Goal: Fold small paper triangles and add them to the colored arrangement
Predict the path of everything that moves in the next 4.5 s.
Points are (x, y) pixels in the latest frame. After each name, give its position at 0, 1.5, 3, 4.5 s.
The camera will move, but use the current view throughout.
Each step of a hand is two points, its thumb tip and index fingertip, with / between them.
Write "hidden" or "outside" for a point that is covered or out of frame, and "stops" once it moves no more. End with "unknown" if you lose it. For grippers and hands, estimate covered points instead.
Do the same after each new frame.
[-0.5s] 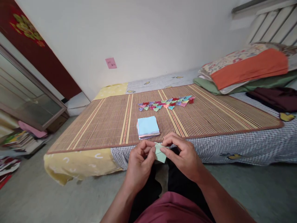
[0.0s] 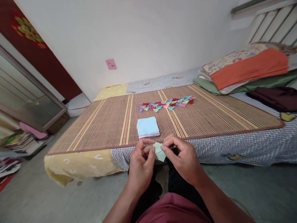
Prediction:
light green folded paper: (160, 152) (161, 151) (157, 149) (158, 143)
left hand: (155, 145)/(154, 145) (164, 152)/(161, 149) (153, 141)/(154, 147) (152, 141)/(151, 147)
right hand: (163, 145)/(167, 152) (163, 143)/(164, 150) (168, 140)/(166, 148) (157, 151)/(156, 153)

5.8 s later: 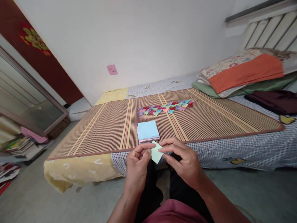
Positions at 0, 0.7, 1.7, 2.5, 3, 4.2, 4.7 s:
light green folded paper: (157, 152) (158, 149) (157, 152) (161, 148) stops
left hand: (154, 147)/(155, 146) (158, 155)/(154, 142) (152, 149)/(150, 148) (157, 155)/(160, 147) (157, 153)/(160, 147) (161, 148)/(162, 151) (159, 149)/(160, 148)
right hand: (163, 153)/(158, 152) (168, 149)/(163, 152) (166, 151)/(157, 153) (164, 152)/(163, 154) (163, 150)/(163, 155) (163, 148)/(164, 142) (164, 147)/(162, 147)

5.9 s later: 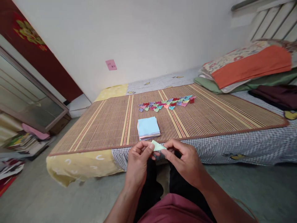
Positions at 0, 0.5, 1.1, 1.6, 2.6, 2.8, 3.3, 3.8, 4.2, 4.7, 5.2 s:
light green folded paper: (158, 146) (157, 146) (156, 146) (160, 149) (158, 147) (158, 147) (159, 147) (159, 158) (159, 153) (160, 149) (162, 148)
left hand: (155, 144)/(155, 148) (156, 143)/(156, 148) (154, 142)/(154, 146) (169, 150)/(163, 151) (160, 148)/(160, 155) (159, 147)/(159, 154) (157, 145)/(160, 152) (158, 149)/(156, 156) (156, 146)/(155, 155) (160, 147)/(158, 149) (160, 145)/(159, 146)
right hand: (163, 150)/(164, 155) (162, 147)/(162, 154) (163, 145)/(160, 153) (164, 141)/(165, 148) (159, 147)/(162, 154) (158, 149)/(162, 159) (163, 148)/(167, 158) (164, 151)/(171, 163) (163, 149)/(168, 159) (169, 143)/(167, 149) (164, 148)/(165, 151)

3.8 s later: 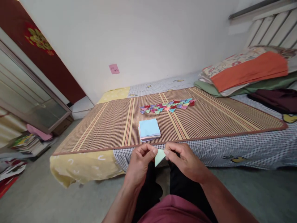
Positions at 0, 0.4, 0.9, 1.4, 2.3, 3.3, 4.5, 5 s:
light green folded paper: (160, 156) (159, 152) (160, 148) (162, 147) (162, 152) (158, 153) (159, 150) (161, 154)
left hand: (159, 148)/(156, 155) (156, 144)/(156, 153) (160, 146)/(159, 148) (160, 144)/(159, 146) (161, 145)/(165, 148) (170, 152)/(163, 139) (159, 144)/(158, 151) (160, 147)/(160, 154)
right hand: (164, 150)/(171, 162) (163, 148)/(168, 157) (168, 142)/(167, 148) (164, 147)/(165, 150) (166, 148)/(158, 147) (161, 148)/(159, 152) (163, 145)/(163, 152) (163, 148)/(163, 154)

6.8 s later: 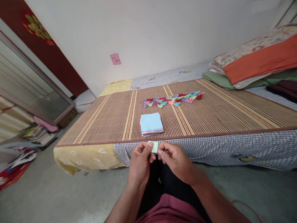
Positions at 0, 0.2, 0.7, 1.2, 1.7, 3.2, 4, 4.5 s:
left hand: (155, 142)/(152, 151) (154, 140)/(151, 151) (157, 141)/(154, 151) (161, 143)/(157, 149) (162, 147)/(157, 150) (154, 149)/(154, 148) (154, 147)/(154, 149) (155, 146)/(155, 147)
right hand: (159, 150)/(160, 158) (156, 152)/(158, 159) (157, 149)/(161, 158) (160, 145)/(162, 157) (162, 144)/(166, 154) (161, 150)/(161, 148) (160, 147)/(160, 153) (159, 145)/(160, 149)

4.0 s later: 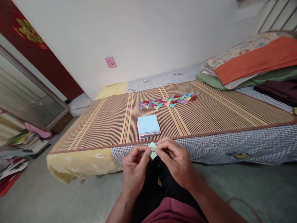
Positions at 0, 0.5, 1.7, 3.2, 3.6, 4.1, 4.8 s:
light green folded paper: (153, 151) (153, 148) (155, 146) (160, 152) (162, 160) (159, 148) (157, 150)
left hand: (151, 150)/(151, 152) (153, 149)/(153, 150) (156, 147)/(152, 144) (160, 151)/(160, 158) (162, 153)/(158, 159) (159, 149)/(159, 151) (155, 151)/(154, 152)
right hand: (157, 149)/(158, 155) (157, 148)/(157, 151) (157, 146)/(161, 144) (161, 148)/(164, 156) (161, 153)/(168, 160) (163, 148)/(165, 154) (163, 154)/(160, 154)

